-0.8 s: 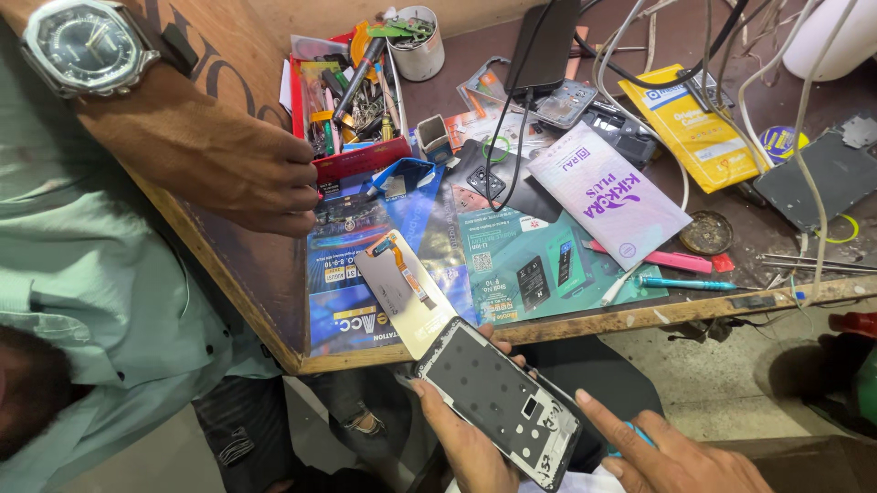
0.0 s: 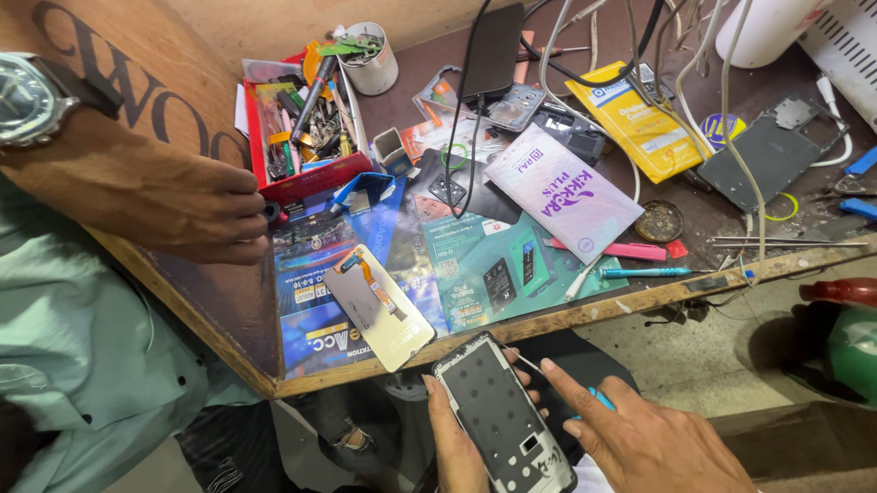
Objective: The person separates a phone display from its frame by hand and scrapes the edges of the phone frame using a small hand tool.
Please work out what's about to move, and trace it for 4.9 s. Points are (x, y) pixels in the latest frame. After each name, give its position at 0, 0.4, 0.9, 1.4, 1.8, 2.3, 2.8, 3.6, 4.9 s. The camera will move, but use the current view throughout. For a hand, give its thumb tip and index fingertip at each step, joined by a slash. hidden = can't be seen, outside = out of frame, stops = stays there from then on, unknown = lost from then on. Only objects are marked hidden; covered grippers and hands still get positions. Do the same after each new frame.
black and silver phone frame: (503, 418) (490, 432) (479, 453) (486, 452) (485, 452) (487, 453) (486, 451) (509, 420) (500, 424)
blue-handled screwdriver: (586, 390) (617, 396) (652, 400) (656, 404) (649, 403) (642, 404) (650, 411) (593, 460) (576, 402)
left hand: (419, 379)/(500, 355) (431, 366)/(507, 354) (445, 367)/(519, 367) (453, 367)/(530, 372) (451, 368)/(529, 372) (458, 369)/(535, 376) (454, 368)/(529, 370) (433, 390)/(473, 341) (426, 380)/(474, 340)
right hand: (574, 433)/(558, 368) (611, 450)/(584, 375) (669, 456)/(618, 388) (675, 458)/(627, 397) (669, 457)/(617, 394) (658, 459)/(610, 397) (682, 461)/(631, 407) (606, 464)/(587, 423) (567, 436)/(549, 372)

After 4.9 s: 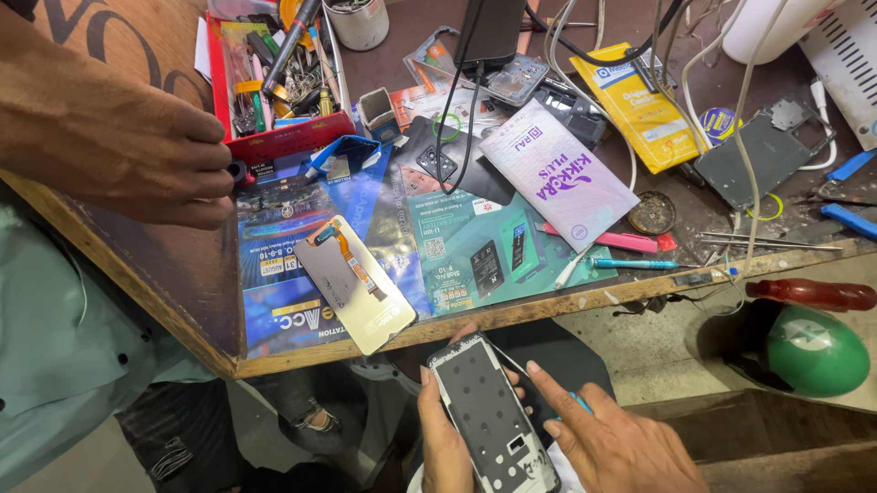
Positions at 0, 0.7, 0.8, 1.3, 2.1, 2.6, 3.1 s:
black and silver phone frame: (492, 416) (485, 424) (482, 423) (470, 433) (481, 441) (496, 452) (494, 459)
blue-handled screwdriver: (567, 394) (578, 391) (575, 389) (593, 382) (620, 383) (608, 385) (634, 384)
left hand: (415, 368)/(467, 327) (421, 360)/(476, 329) (419, 359)/(474, 328) (418, 353)/(484, 333) (444, 353)/(522, 354) (466, 361)/(543, 372) (481, 365)/(555, 387)
right hand: (557, 429)/(540, 363) (569, 432)/(543, 361) (567, 432)/(543, 360) (593, 425)/(559, 362) (635, 436)/(589, 371) (627, 440)/(577, 377) (658, 432)/(606, 377)

